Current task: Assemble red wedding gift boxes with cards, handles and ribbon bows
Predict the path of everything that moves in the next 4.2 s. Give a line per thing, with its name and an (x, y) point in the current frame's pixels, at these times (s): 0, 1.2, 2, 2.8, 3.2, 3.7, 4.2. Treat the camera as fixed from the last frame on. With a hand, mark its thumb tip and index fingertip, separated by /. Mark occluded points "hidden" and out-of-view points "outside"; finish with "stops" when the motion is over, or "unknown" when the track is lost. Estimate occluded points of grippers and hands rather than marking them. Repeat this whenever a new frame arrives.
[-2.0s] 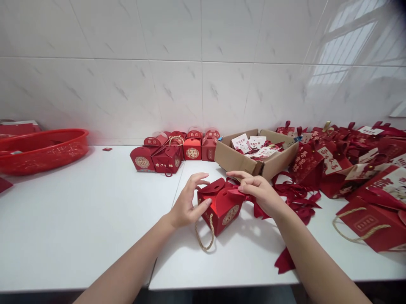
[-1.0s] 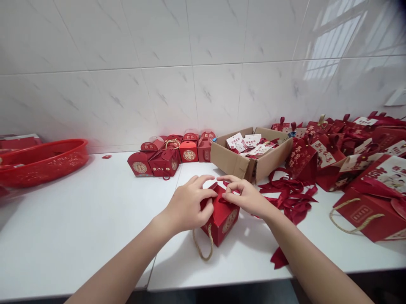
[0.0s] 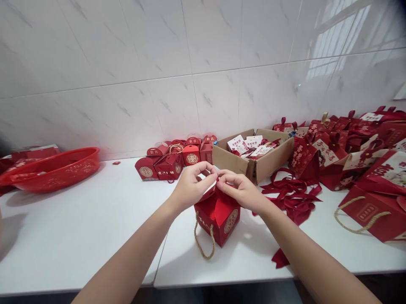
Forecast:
red satin ribbon: (217, 181) (216, 190) (215, 188) (209, 192) (207, 197) (207, 200) (196, 197)
left hand: (218, 173)/(216, 179) (194, 182)/(193, 178) (194, 177)/(194, 185) (142, 157)/(144, 159) (137, 147)/(133, 153) (149, 130)/(147, 141) (150, 149)/(151, 137)
right hand: (218, 183)/(219, 195) (201, 183)/(210, 188) (208, 162)/(213, 169) (251, 181)/(246, 176) (248, 164)/(244, 171) (233, 159)/(233, 158) (241, 206)/(240, 225)

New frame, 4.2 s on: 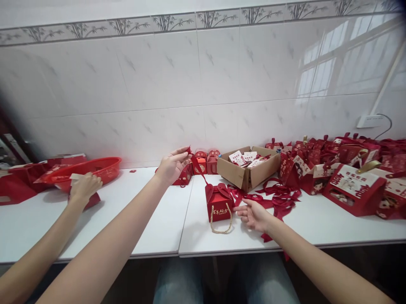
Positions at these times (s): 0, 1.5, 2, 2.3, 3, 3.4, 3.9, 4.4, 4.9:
red satin ribbon: (213, 186) (216, 181) (217, 181) (220, 163) (221, 164) (225, 161) (225, 163) (225, 177) (226, 201)
left hand: (187, 156)/(188, 149) (207, 138)/(202, 138) (212, 135)/(208, 136) (219, 136)/(215, 135) (220, 145)/(224, 128) (215, 151)/(219, 147) (228, 156)/(226, 150) (200, 173)/(201, 170) (180, 208)/(177, 214)
right hand: (240, 198)/(239, 209) (223, 147)/(224, 145) (224, 142)/(226, 143) (220, 143)/(219, 143) (220, 139)/(219, 144) (226, 153)/(225, 155) (226, 157)/(224, 158) (250, 170)/(250, 174) (281, 205)/(285, 212)

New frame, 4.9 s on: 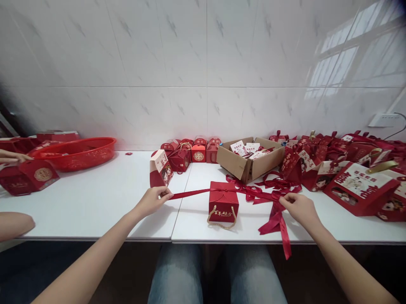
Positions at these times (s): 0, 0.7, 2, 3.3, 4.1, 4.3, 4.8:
red satin ribbon: (223, 191) (224, 191) (233, 186) (227, 175) (223, 189) (222, 187) (225, 190)
left hand: (174, 194)/(170, 200) (220, 184)/(207, 190) (230, 179)/(229, 179) (227, 164)/(231, 164) (225, 188)/(219, 190) (224, 189)/(216, 190) (220, 186)/(219, 190)
right hand: (281, 199)/(284, 206) (232, 184)/(237, 198) (232, 183)/(236, 179) (219, 190)/(218, 195) (225, 187)/(224, 183) (227, 188)/(221, 186) (227, 188)/(225, 191)

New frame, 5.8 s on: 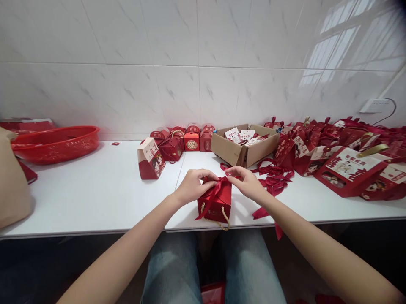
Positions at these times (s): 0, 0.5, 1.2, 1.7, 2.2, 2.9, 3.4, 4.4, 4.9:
left hand: (215, 182)/(219, 183) (213, 183)/(218, 183) (204, 182)/(208, 184) (212, 183)/(210, 186) (217, 186)/(213, 181) (218, 194)/(210, 181) (219, 181)/(214, 180) unknown
right hand: (226, 177)/(224, 173) (230, 185)/(223, 175) (227, 186)/(216, 186) (228, 186)/(232, 185) (226, 183)/(227, 185) (229, 190)/(217, 191) (229, 183)/(231, 186) (229, 180)/(235, 184) (227, 189)/(234, 185)

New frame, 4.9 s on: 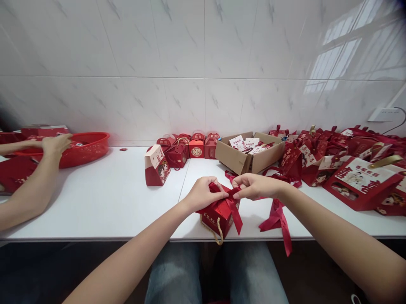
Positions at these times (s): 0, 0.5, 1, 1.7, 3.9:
red gift box with gold rope handle: (219, 213) (220, 213) (220, 212) (220, 215) (329, 198)
red and cream gift box with cartoon couple: (157, 166) (157, 166) (157, 166) (157, 166) (225, 173)
left hand: (229, 193)/(219, 194) (229, 195)/(219, 194) (229, 196)/(221, 192) (198, 185)/(205, 189) (228, 189)/(229, 162)
right hand: (234, 198)/(241, 194) (228, 181)/(242, 188) (232, 182)/(243, 192) (244, 221)/(246, 196) (224, 183)/(222, 164)

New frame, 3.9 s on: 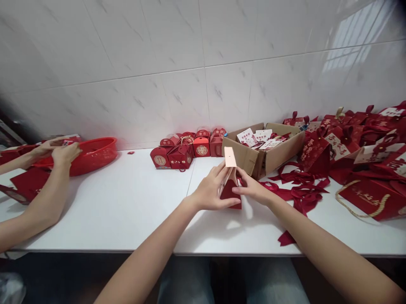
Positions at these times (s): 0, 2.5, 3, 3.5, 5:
red and cream gift box with cartoon couple: (230, 180) (229, 192) (224, 191) (221, 197) (226, 198)
left hand: (237, 196)/(235, 163) (208, 204)/(207, 209) (200, 203)/(204, 204) (212, 173)/(209, 171) (224, 178)/(225, 184)

